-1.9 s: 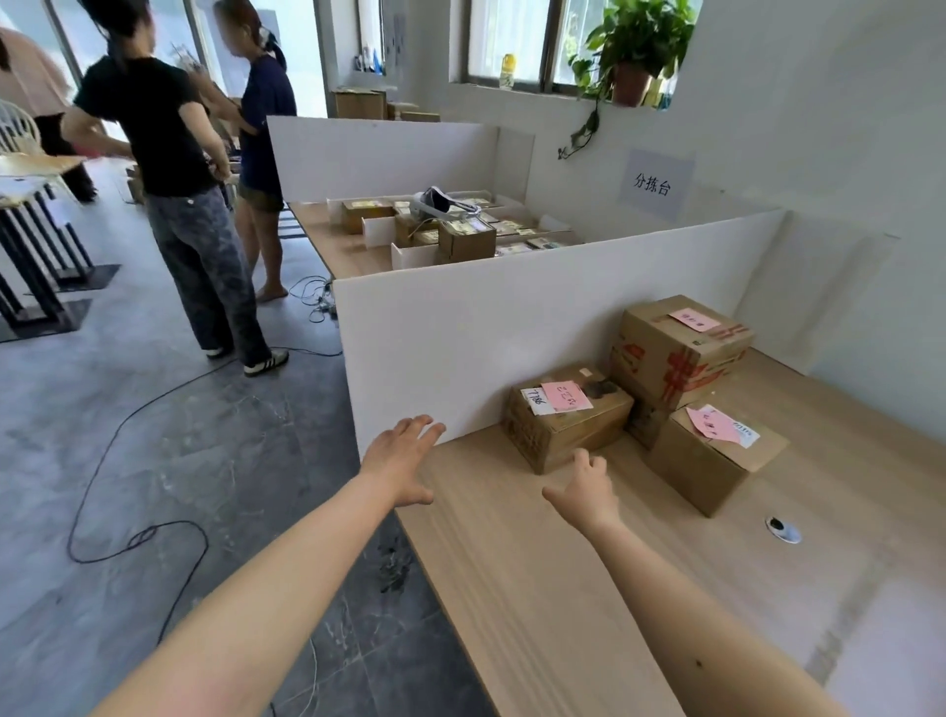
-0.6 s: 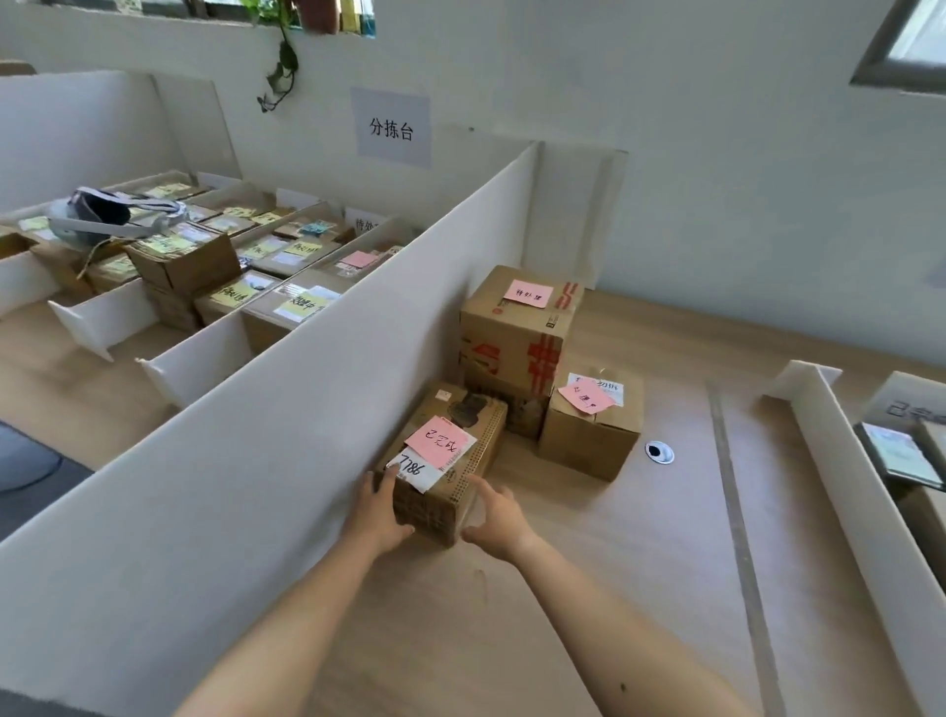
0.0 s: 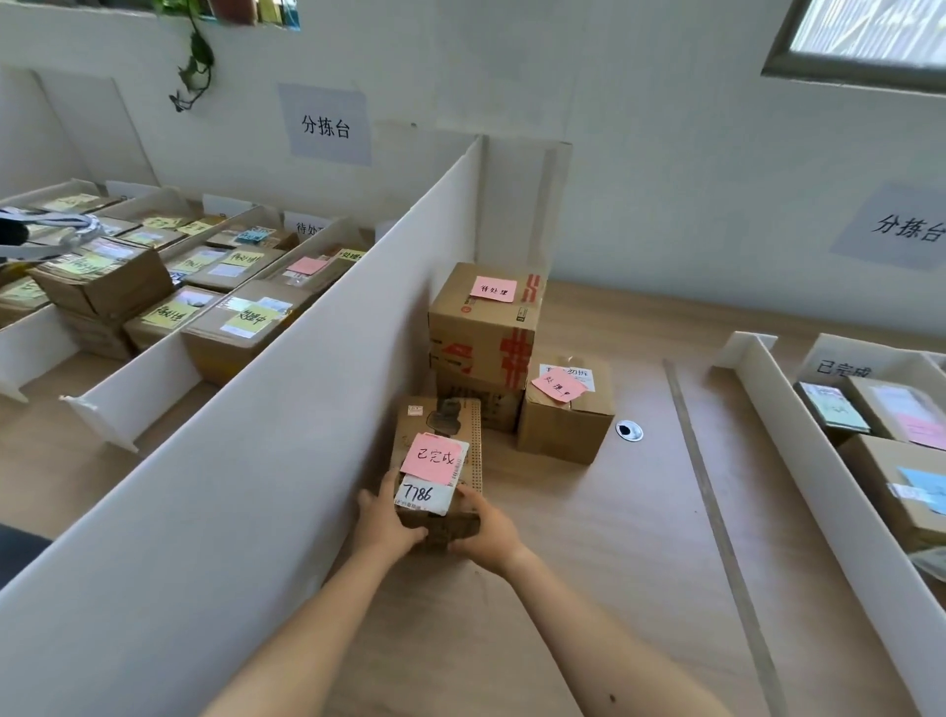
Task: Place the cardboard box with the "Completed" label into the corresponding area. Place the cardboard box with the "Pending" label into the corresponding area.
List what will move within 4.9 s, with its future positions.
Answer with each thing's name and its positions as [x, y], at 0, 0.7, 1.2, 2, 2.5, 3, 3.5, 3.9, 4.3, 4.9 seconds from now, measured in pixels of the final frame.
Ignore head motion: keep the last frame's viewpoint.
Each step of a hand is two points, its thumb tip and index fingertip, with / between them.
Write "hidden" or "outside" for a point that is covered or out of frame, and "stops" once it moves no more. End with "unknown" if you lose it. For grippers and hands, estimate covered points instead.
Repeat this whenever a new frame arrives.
cardboard box with pink 已完成 (Completed) note and 7786 label: [438, 467] [490, 505] [650, 548] outside outside outside outside outside outside outside
left hand: [426, 529]/[393, 467] [472, 582]/[464, 486] [660, 649]/[632, 530] outside outside outside outside outside outside outside
right hand: [451, 551]/[457, 489] [501, 582]/[515, 504] [719, 664]/[712, 564] outside outside outside outside outside outside outside

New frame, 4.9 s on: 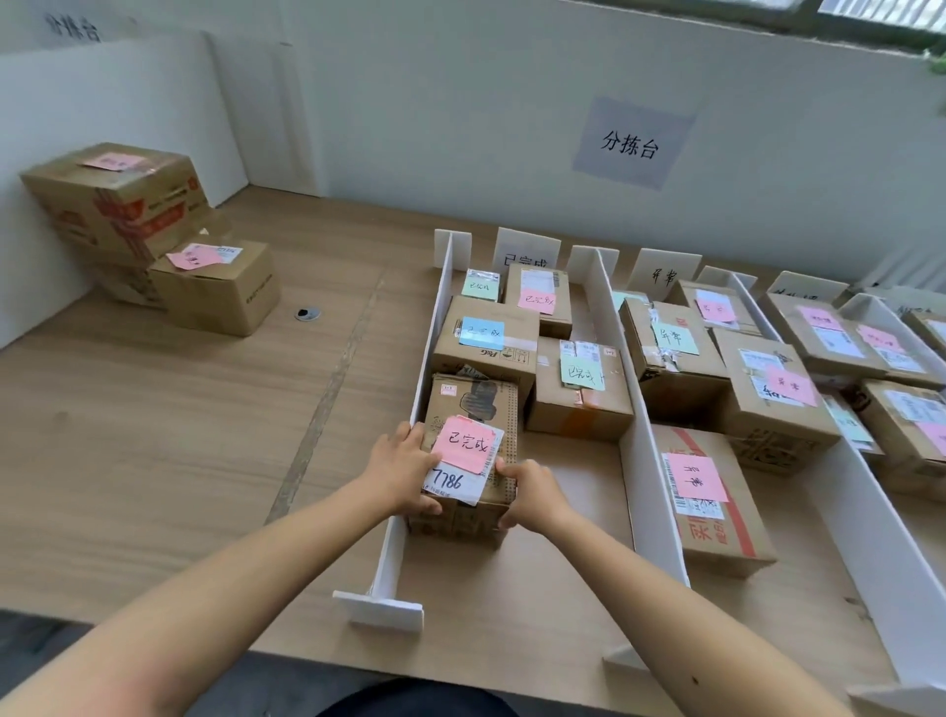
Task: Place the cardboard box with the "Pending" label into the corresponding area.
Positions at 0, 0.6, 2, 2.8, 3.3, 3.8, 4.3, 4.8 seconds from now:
red-printed cardboard box with pink 待处理 (Pending) note: [121, 200] [121, 200] [121, 200] [121, 200] [121, 200] [132, 200] [129, 201] [98, 179]
left hand: [449, 503]/[442, 450] [366, 466]/[369, 410] outside outside [4, 220]/outside [62, 205]/[22, 146] [55, 199]/[36, 151] [9, 202]/outside
right hand: [501, 524]/[502, 461] [461, 457]/[474, 433] [33, 404]/[56, 335] [49, 315]/[86, 278] [100, 227]/[132, 210] [87, 193]/[132, 161] [86, 203]/[122, 164] [57, 198]/[81, 136]

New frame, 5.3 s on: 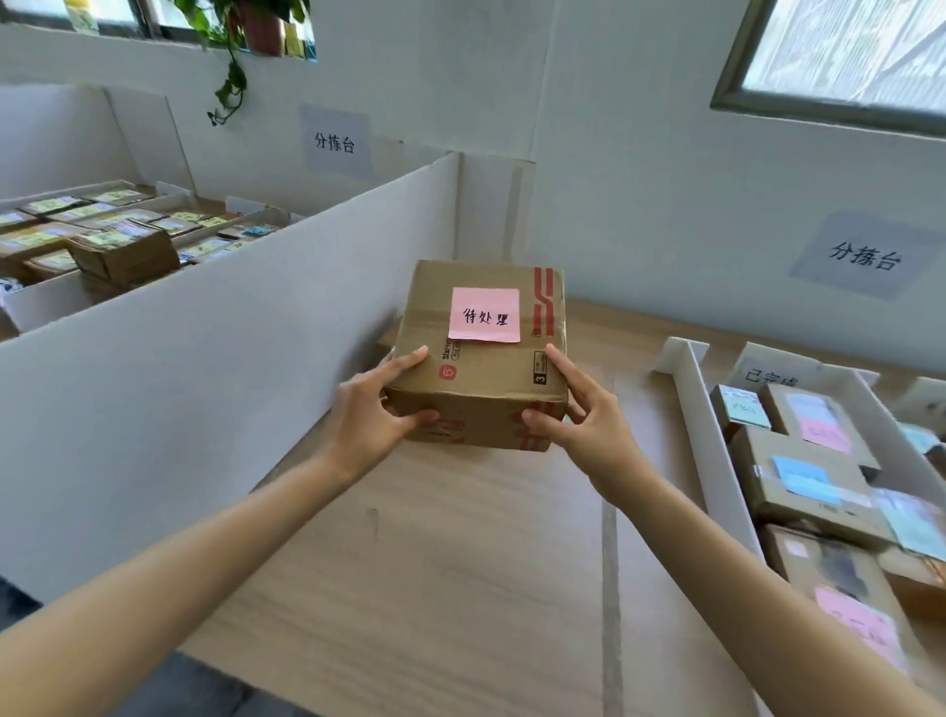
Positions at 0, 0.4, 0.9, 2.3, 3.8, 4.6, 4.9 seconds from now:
red-printed cardboard box with pink 待处理 (Pending) note: [479, 352] [619, 440] [945, 571] outside outside outside outside
left hand: [438, 420]/[424, 347] [558, 520]/[555, 432] [850, 668]/[866, 559] outside outside outside outside
right hand: [522, 421]/[546, 346] [683, 550]/[718, 456] outside unknown

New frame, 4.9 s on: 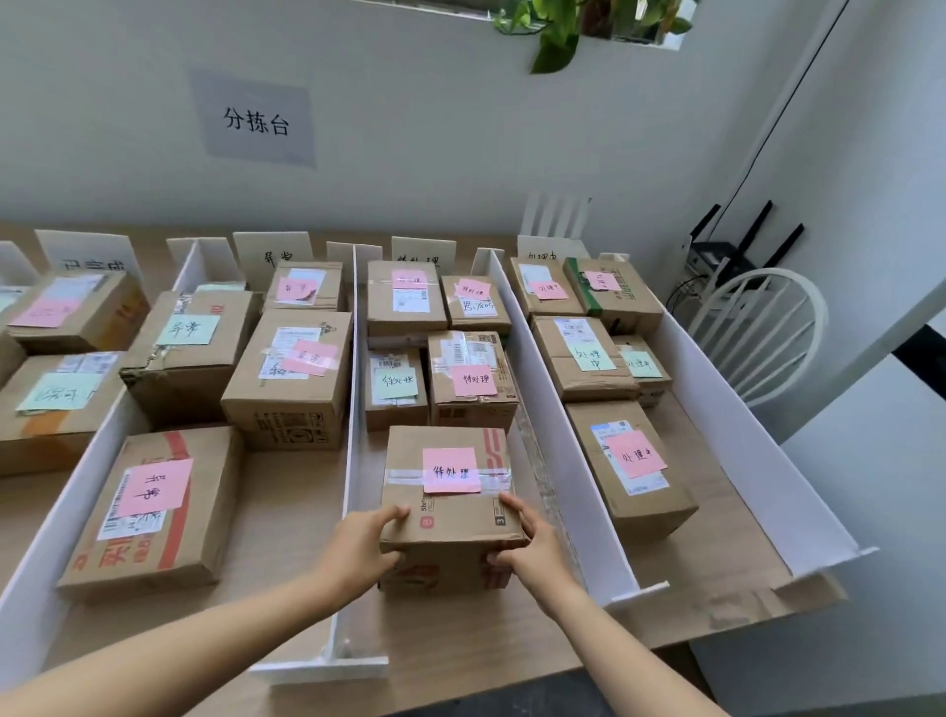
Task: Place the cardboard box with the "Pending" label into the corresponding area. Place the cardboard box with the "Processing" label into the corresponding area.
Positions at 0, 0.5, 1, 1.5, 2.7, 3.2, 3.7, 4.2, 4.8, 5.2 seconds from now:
red-printed cardboard box with pink 待处理 (Pending) note: [448, 503] [436, 474] [425, 452] [427, 448] [448, 489] hidden hidden hidden hidden hidden
left hand: [399, 551]/[405, 503] [384, 589]/[387, 529] [375, 573]/[377, 516] [376, 572]/[381, 517] outside unknown
right hand: [494, 566]/[497, 498] [488, 544]/[481, 487] [480, 520]/[471, 466] [477, 514]/[470, 464] [176, 596]/[121, 538] outside outside outside unknown

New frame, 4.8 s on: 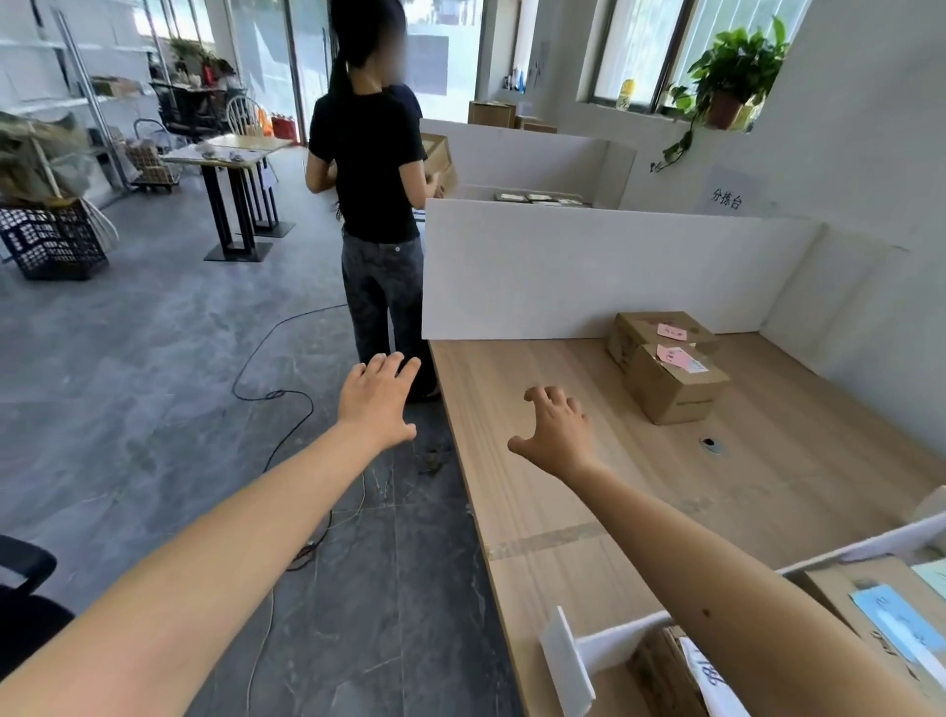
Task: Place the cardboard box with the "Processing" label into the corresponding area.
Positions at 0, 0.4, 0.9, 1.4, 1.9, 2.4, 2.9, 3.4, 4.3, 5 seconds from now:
small cardboard box with pink 处理中 (Processing) note: [676, 381] [676, 381] [676, 381] [676, 381] [676, 381] [676, 381] [670, 382] [671, 386] [642, 401] [644, 388]
left hand: [419, 421]/[415, 348] [432, 392]/[424, 333] [451, 334]/[454, 289] [479, 327]/[491, 291] [543, 340]/[554, 309] [616, 346]/[628, 327] [648, 361]/[657, 343] [647, 371]/[663, 349] [605, 388]/[636, 354] [598, 375]/[631, 344]
right hand: [511, 438]/[528, 397] [511, 411]/[530, 374] [515, 353]/[539, 330] [521, 345]/[549, 338] [584, 369]/[610, 360] [640, 377]/[673, 374] [662, 376]/[693, 372] [662, 381]/[692, 372] [631, 410]/[665, 392] [627, 398]/[662, 376]

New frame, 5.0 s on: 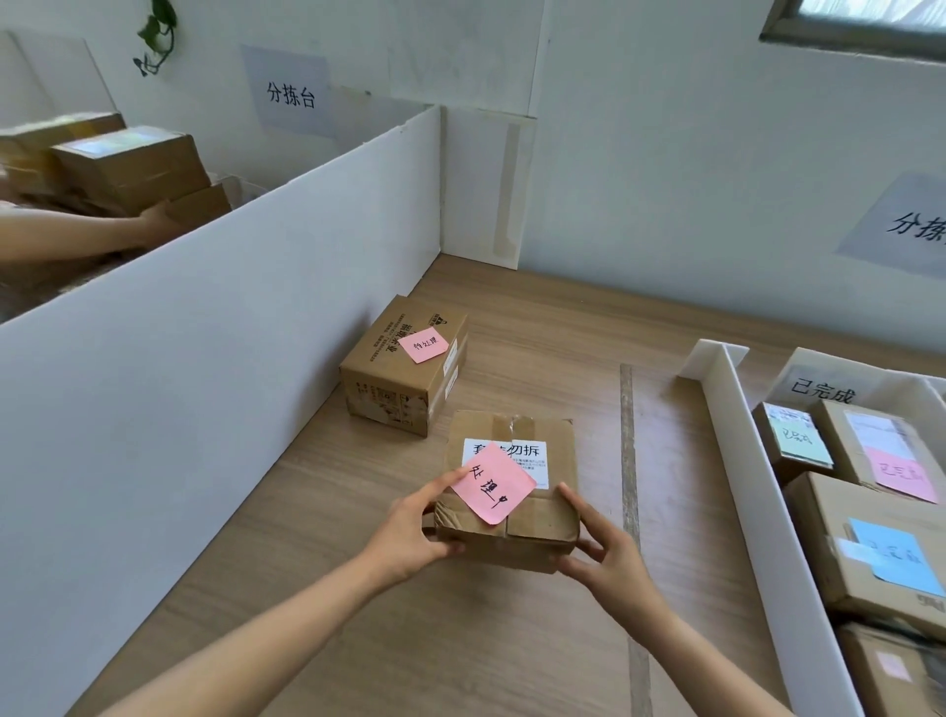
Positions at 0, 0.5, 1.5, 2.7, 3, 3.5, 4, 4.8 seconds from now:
small cardboard box with pink 处理中 (Processing) note: [508, 488] [600, 639] outside hidden hidden hidden hidden hidden
left hand: [462, 552]/[472, 469] outside/[550, 652] unknown
right hand: [550, 566]/[557, 488] outside/[700, 691] unknown

